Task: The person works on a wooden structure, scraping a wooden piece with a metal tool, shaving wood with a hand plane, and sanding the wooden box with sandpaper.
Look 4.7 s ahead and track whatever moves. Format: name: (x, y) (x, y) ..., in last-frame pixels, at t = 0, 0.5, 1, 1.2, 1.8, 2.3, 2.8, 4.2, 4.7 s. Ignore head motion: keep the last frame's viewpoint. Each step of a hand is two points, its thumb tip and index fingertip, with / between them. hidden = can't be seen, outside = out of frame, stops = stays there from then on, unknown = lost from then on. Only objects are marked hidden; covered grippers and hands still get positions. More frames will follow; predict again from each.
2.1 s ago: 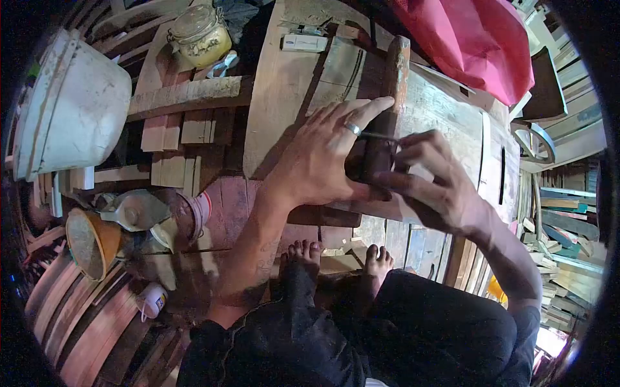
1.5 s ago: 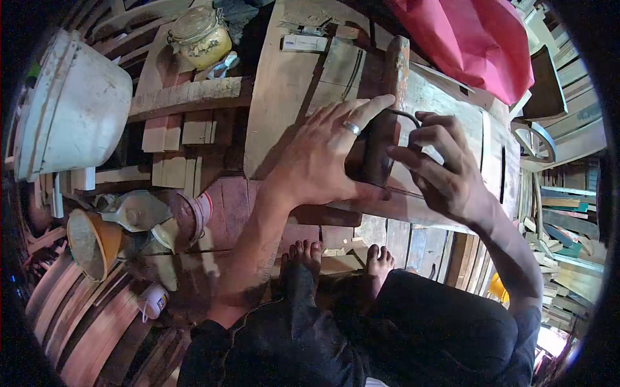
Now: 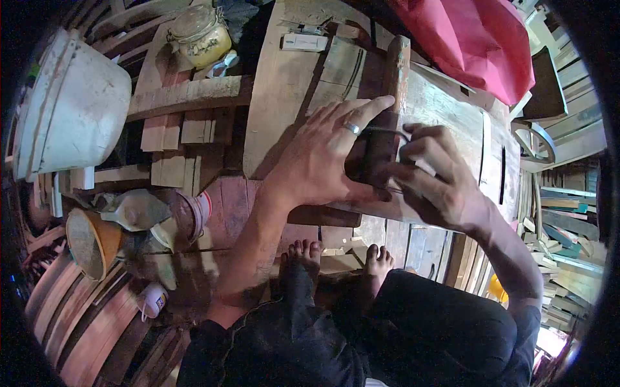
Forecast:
curved metal scraping tool: (399, 134) (400, 130) (391, 142) (399, 136) (401, 127) (398, 134) (405, 123) (423, 111) (429, 107)
left hand: (378, 197)/(390, 97) (382, 197)/(392, 96) (369, 182)/(381, 92) (381, 190)/(388, 93) (369, 187)/(385, 95) (375, 191)/(394, 98) (372, 187)/(389, 97) (383, 194)/(392, 107) (380, 187)/(398, 115)
right hand: (406, 184)/(392, 158) (404, 184)/(389, 162) (403, 195)/(385, 175) (410, 189)/(393, 168) (405, 189)/(390, 164) (401, 183)/(387, 167) (411, 171)/(396, 158) (451, 160)/(430, 147) (457, 148)/(440, 124)

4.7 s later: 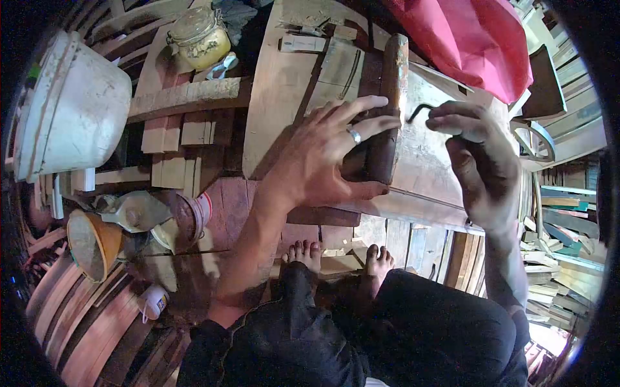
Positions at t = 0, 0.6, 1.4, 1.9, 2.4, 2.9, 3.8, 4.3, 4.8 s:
curved metal scraping tool: (424, 106) (455, 141) (392, 154) (393, 159) (396, 154) (395, 156) (390, 156) (395, 153) (410, 135)
left hand: (378, 187)/(395, 115) (380, 177)/(386, 120) (384, 188)/(381, 135) (382, 194)/(383, 138) (383, 184)/(382, 135) (382, 182)/(381, 139) (375, 165)/(374, 149) (378, 166)/(370, 155) (388, 180)/(382, 127)
right hand: (454, 147)/(436, 123) (457, 137)/(447, 118) (401, 163)/(391, 153) (401, 167)/(390, 157) (405, 159)/(393, 149) (404, 159)/(392, 151) (394, 171)/(386, 152) (408, 160)/(397, 146) (420, 139)/(407, 131)

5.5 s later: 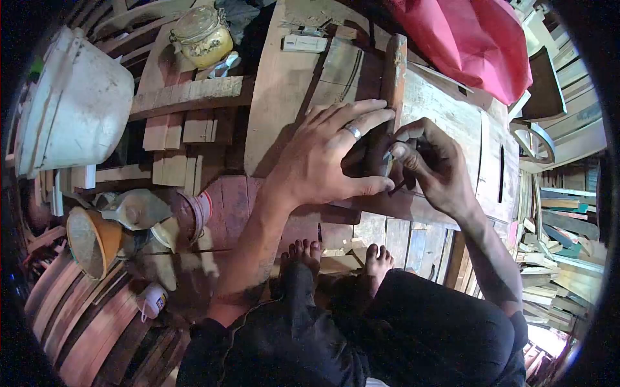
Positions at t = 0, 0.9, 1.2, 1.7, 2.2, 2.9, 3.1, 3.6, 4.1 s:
curved metal scraping tool: (389, 152) (383, 141) (377, 145) (374, 144) (382, 138) (386, 167) (394, 164) (398, 155) (394, 157)
long dark wooden block: (390, 108) (386, 103) (386, 103) (386, 103) (386, 103) (389, 109) (398, 115) (400, 117) (398, 131)
left hand: (385, 186)/(387, 109) (236, 235)/(235, 237) (292, 242)/(288, 245) unknown
right hand: (395, 149)/(396, 145) (392, 149)/(380, 131) (389, 153)/(376, 132) (393, 161)/(366, 141) (391, 157)/(376, 139) (394, 188)/(381, 156) (402, 178)/(394, 159) (389, 165)/(393, 140) (385, 164)/(383, 153)

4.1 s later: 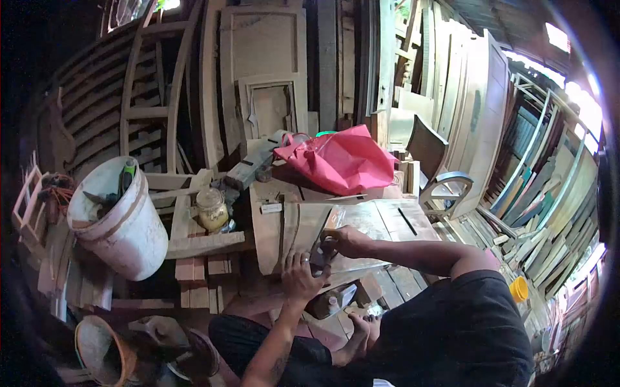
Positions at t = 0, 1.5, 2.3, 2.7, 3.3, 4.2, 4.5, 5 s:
curved metal scraping tool: (326, 241) (331, 239) (324, 246) (325, 239) (330, 232) (329, 242) (330, 244) (319, 255)
left hand: (328, 269)/(307, 254) (335, 274)/(314, 252) (330, 274)/(312, 253) (333, 277)/(311, 256) (332, 274)/(309, 253) (339, 280)/(313, 255) (337, 278)/(312, 254) (335, 277)/(314, 257)
right hand: (323, 245)/(322, 243) (333, 236)/(330, 232) (327, 248)/(320, 237) (324, 241)/(326, 238) (329, 236)/(330, 231) (325, 245)/(326, 238) (328, 246)/(329, 238) (324, 259)/(324, 249)

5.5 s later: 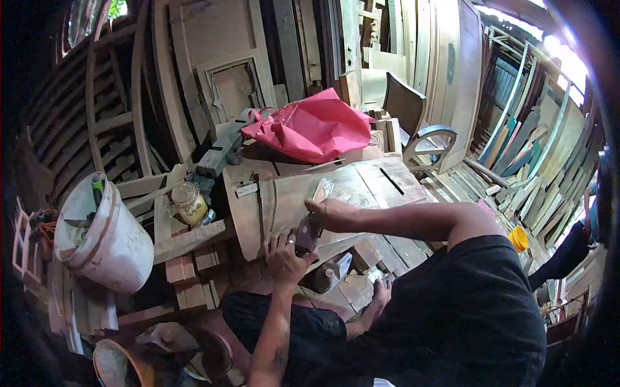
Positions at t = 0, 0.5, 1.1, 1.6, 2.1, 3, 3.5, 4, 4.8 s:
curved metal scraping tool: (311, 217) (310, 219) (309, 219) (303, 234) (310, 214) (311, 217) (330, 188) (376, 143) (372, 154)
long dark wooden block: (313, 215) (313, 215) (313, 215) (314, 214) (313, 216) (314, 215) (314, 221) (315, 217) (326, 220)
left hand: (323, 251)/(296, 231) (322, 252)/(295, 233) (322, 254)/(295, 231) (320, 251)/(297, 232) (323, 251)/(295, 230) (317, 249)/(296, 231) (318, 250)/(296, 232) (313, 248)/(295, 227) (314, 239)/(305, 229)
right hand: (310, 219)/(310, 211) (309, 224)/(309, 217) (312, 223)/(308, 215) (309, 236)/(305, 227) (309, 220)/(310, 212) (312, 219)/(309, 211) (326, 189)/(330, 178) (380, 157)/(384, 147) (374, 188)/(367, 177)

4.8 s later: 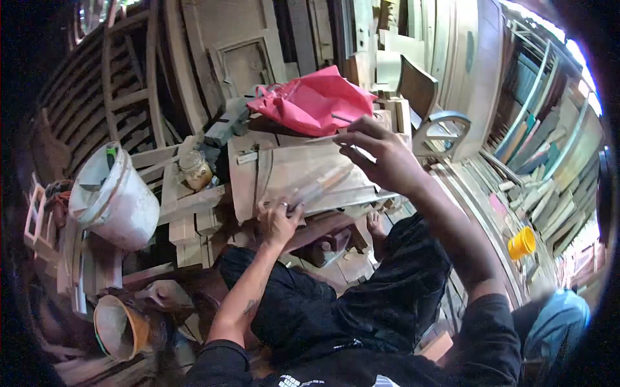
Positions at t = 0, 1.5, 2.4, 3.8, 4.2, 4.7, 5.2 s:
curved metal scraping tool: (343, 120) (308, 192) (308, 186) (323, 174) (325, 172) (322, 170) (334, 163)
long dark wooden block: (315, 188) (321, 171) (320, 173) (326, 170) stops
left hand: (301, 205)/(294, 195) (303, 200)/(298, 185) (297, 201)/(298, 185) (306, 201)/(302, 187) (304, 202)/(302, 185) (308, 203)/(301, 181) (312, 197)/(306, 188)
right hand: (345, 152)/(337, 141) (314, 208)/(304, 190) (313, 213)/(302, 195) (319, 198)/(314, 178) (320, 193)/(317, 175) (319, 193)/(313, 173) (328, 185)/(323, 170)

